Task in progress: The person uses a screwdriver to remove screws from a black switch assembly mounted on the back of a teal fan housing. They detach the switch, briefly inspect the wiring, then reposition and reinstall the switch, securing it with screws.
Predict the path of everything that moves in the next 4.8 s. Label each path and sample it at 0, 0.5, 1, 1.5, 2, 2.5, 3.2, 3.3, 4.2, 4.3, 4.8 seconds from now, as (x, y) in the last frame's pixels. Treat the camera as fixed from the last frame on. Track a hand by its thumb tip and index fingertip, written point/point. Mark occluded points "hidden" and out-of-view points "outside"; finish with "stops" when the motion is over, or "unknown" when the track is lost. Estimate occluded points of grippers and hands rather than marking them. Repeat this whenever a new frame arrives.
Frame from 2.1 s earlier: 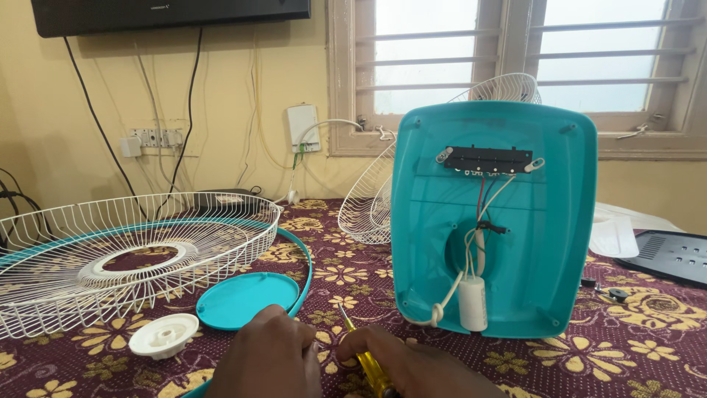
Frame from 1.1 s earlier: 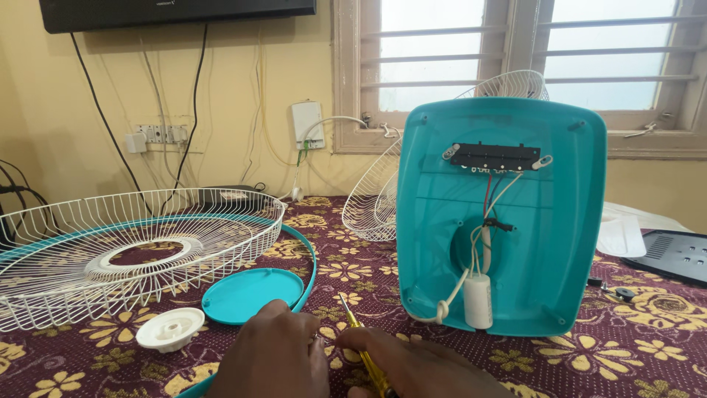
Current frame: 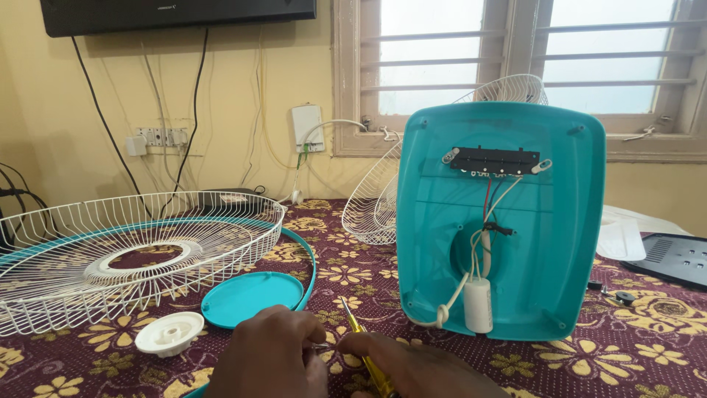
yellow-handled screwdriver: (368, 354) (369, 352) (371, 353) (371, 352) (371, 355) (427, 329) (598, 281) (605, 282) (541, 200) (529, 188) (510, 169)
small silver screw: (321, 346) (306, 344) (319, 340) (320, 338) (318, 339) (348, 275) (435, 170) (439, 161) stops
left hand: (310, 357)/(316, 341) (315, 350)/(296, 348) (309, 351)/(309, 330) (317, 349)/(309, 331) (324, 343)/(313, 328) (349, 286)/(332, 264) (450, 166)/(426, 155) (442, 170)/(431, 165) (393, 164)/(437, 160) (387, 166)/(437, 159) (380, 165)/(440, 157)
right hand: (361, 397)/(345, 340) (351, 388)/(344, 337) (354, 392)/(347, 337) (353, 389)/(347, 337) (356, 391)/(345, 343) (417, 348)/(406, 333) (620, 287)/(577, 277) (626, 286)/(584, 275) (539, 198)/(523, 187) (522, 185)/(507, 178) (503, 160)/(486, 164)

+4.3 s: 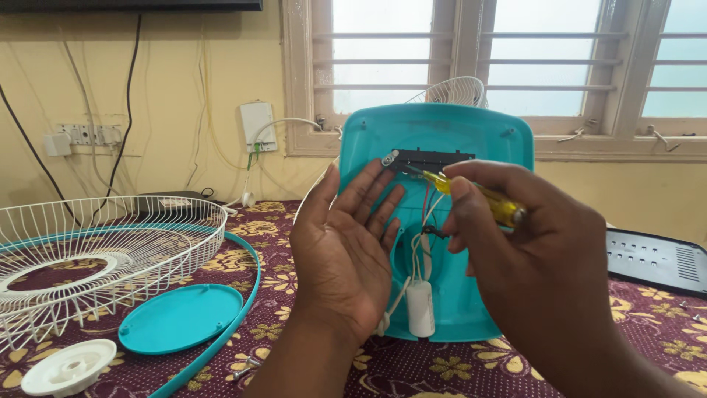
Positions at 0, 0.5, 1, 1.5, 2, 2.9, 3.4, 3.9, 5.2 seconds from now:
yellow-handled screwdriver: (464, 192) (446, 173) (442, 168) (436, 162) (434, 159) (433, 163) (439, 162) (437, 161) (435, 167)
right hand: (457, 190)/(444, 181) (437, 164)/(425, 167) (419, 157)/(422, 163) (408, 150)/(418, 163) (407, 155)/(417, 160) (406, 160)/(407, 166) (416, 150)/(427, 164) (416, 151)/(425, 151) (424, 188)/(409, 164)

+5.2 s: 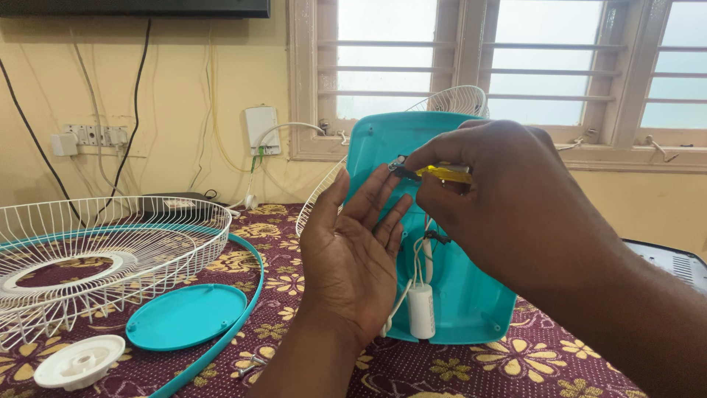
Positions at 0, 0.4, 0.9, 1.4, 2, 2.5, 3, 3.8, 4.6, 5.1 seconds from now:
right hand: (429, 192)/(414, 169) (423, 198)/(413, 169) (426, 148)/(440, 146) (434, 163)/(446, 167) (426, 167)/(435, 162) (423, 175)/(432, 158) (421, 200)/(414, 178) (423, 187)/(433, 170) (422, 168)/(429, 156) (418, 171)/(433, 169)

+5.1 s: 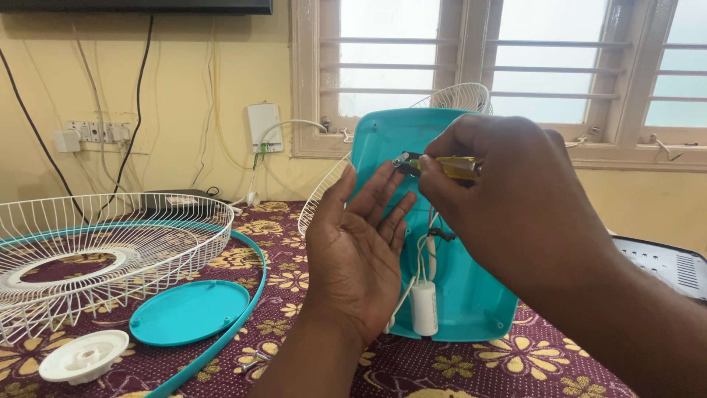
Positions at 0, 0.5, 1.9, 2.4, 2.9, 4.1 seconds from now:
right hand: (422, 165)/(437, 163) (432, 177)/(431, 164) (424, 157)/(430, 152) (420, 173)/(428, 164) (425, 183)/(420, 166) (433, 170)/(447, 140)

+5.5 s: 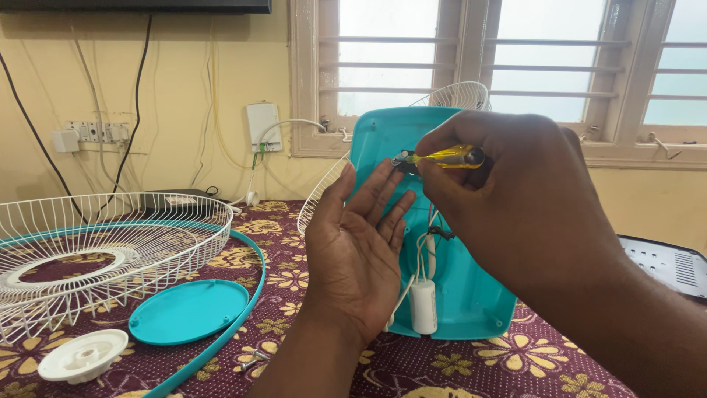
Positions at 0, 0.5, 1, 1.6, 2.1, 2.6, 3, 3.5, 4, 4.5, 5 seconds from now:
right hand: (430, 167)/(426, 154) (418, 163)/(438, 127) (435, 148)/(448, 144) (428, 165)/(440, 147) (421, 162)/(430, 152) (428, 170)/(429, 152) (428, 180)/(423, 157) (437, 147)/(444, 145) (432, 165)/(444, 138) (428, 173)/(436, 150) (426, 167)/(439, 149)

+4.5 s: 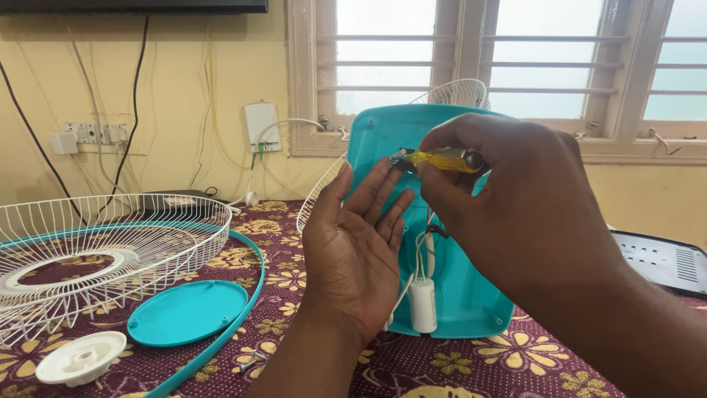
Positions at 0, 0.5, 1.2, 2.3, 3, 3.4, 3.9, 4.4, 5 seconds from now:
right hand: (424, 174)/(432, 151) (422, 168)/(435, 150) (423, 165)/(431, 149) (425, 163)/(441, 135) (419, 172)/(412, 155) (427, 152)/(443, 132) (433, 171)/(438, 148) (424, 142)/(433, 146) (435, 175)/(437, 144)

